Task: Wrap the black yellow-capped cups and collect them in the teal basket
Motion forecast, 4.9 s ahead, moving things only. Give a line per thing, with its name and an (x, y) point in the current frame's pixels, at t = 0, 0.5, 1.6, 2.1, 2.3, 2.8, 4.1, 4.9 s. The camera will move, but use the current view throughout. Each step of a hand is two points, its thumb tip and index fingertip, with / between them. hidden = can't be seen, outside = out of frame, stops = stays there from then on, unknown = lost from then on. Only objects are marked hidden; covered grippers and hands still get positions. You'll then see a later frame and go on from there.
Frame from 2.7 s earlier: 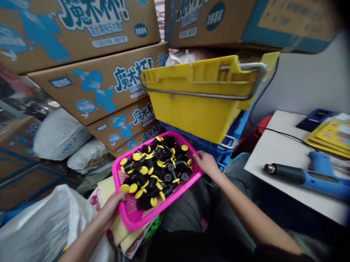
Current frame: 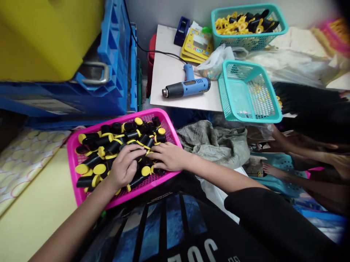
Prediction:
left hand: (135, 160)/(145, 152) (141, 152)/(139, 152) (140, 163)/(143, 161) (136, 165)/(141, 164) (137, 166)/(141, 165) (138, 163)/(142, 163) (129, 168)/(132, 167) (113, 146)/(117, 143)
right hand: (155, 166)/(149, 155) (156, 166)/(148, 161) (152, 156)/(152, 157) (150, 152)/(152, 150) (152, 146)/(152, 140) (149, 160)/(151, 161) (145, 153)/(153, 153) (130, 139)/(138, 139)

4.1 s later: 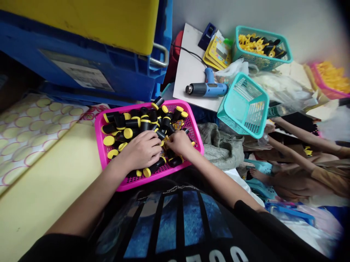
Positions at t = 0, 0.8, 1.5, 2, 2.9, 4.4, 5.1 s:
black yellow-capped cup: hidden hidden hidden hidden (169, 127) (162, 136) (209, 117)
yellow printed wrapper sleeve: hidden (170, 122) (156, 132) (153, 134) (151, 135) (153, 142) (199, 121)
left hand: (161, 151)/(161, 152) (160, 126)/(158, 125) (167, 137)/(151, 125) (151, 133)/(146, 131) (149, 134)/(146, 132) (168, 143)/(163, 133) (179, 142)/(172, 128)
right hand: (167, 142)/(172, 143) (173, 123)/(174, 125) (164, 133)/(159, 131) (164, 110)/(152, 104) (172, 130)/(163, 126) (166, 133)/(150, 135) (208, 123)/(208, 113)

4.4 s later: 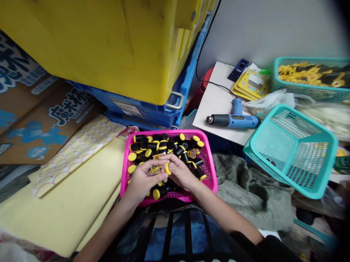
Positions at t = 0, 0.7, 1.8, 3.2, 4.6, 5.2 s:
black yellow-capped cup: (161, 169) (212, 160) (268, 141) stops
black yellow-capped cup: hidden hidden (198, 144) (170, 169) (190, 189) (190, 189)
yellow printed wrapper sleeve: (157, 170) (206, 159) hidden hidden hidden hidden
yellow printed wrapper sleeve: hidden hidden (169, 156) (166, 170) hidden hidden
yellow printed wrapper sleeve: hidden hidden hidden hidden (196, 153) (173, 166)
left hand: (169, 174)/(167, 163) (180, 176)/(178, 159) (173, 158)/(163, 148) (175, 175)/(172, 164) (159, 160)/(161, 159) (175, 167)/(169, 154)
right hand: (168, 165)/(158, 161) (214, 164)/(218, 152) (191, 142)/(190, 140) (178, 164)/(167, 163) (200, 151)/(198, 149) (180, 166)/(173, 159)

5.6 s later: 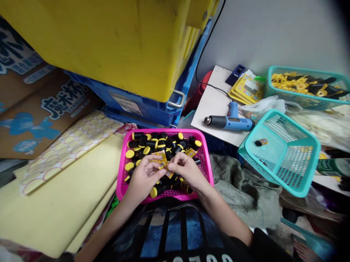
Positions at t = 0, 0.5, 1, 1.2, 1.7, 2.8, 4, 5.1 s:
black yellow-capped cup: hidden (162, 143) (169, 155) (167, 161) (159, 170) (178, 188) stops
yellow printed wrapper sleeve: (165, 165) (152, 161) (154, 162) (154, 164) (152, 170) hidden hidden hidden
yellow printed wrapper sleeve: hidden hidden hidden hidden hidden (187, 146) (167, 158) (154, 161)
left hand: (166, 170)/(160, 160) (150, 159)/(146, 157) (149, 161)/(151, 158) (151, 161)/(153, 159) (161, 175)/(160, 164) (165, 170)/(169, 169) (164, 165)/(159, 151) (153, 159)/(149, 158)
right hand: (167, 165)/(174, 165) (158, 146)/(164, 140) (173, 153)/(169, 148) (169, 158)/(166, 153) (166, 165)/(156, 160) (191, 155)/(187, 152) (171, 159)/(173, 150) (177, 136)/(183, 133)

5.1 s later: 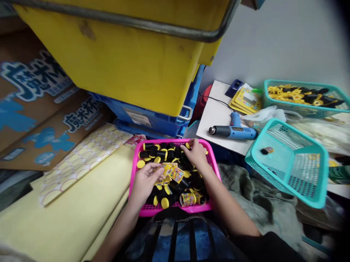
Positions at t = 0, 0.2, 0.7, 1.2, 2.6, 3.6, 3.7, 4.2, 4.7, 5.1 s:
black yellow-capped cup: (186, 147) (190, 149) (167, 172) (159, 180) (173, 199) (173, 199) (173, 199) (173, 199) hidden hidden
black yellow-capped cup: hidden hidden hidden hidden hidden (185, 162) (184, 164) (175, 175) (177, 186) hidden
yellow printed wrapper sleeve: (166, 170) (163, 171) (156, 174) (151, 181) hidden hidden hidden hidden hidden hidden
yellow printed wrapper sleeve: hidden hidden hidden hidden (179, 168) (169, 170) (171, 171) (170, 176) (175, 186) hidden
left hand: (166, 169)/(161, 168) (160, 169)/(161, 166) (151, 173)/(159, 167) (160, 186)/(160, 175) (183, 172)/(174, 160) (165, 167)/(167, 164) (167, 168)/(169, 165) (180, 180)/(177, 170) (182, 191)/(184, 184) (176, 195)/(184, 190)
right hand: (185, 146)/(190, 143) (186, 147)/(189, 143) (169, 170)/(169, 167) (163, 182)/(160, 170) (183, 170)/(186, 169) (188, 169)/(184, 159) (188, 169)/(182, 160) (184, 177)/(173, 166) (192, 170)/(180, 169) (178, 171)/(183, 166)

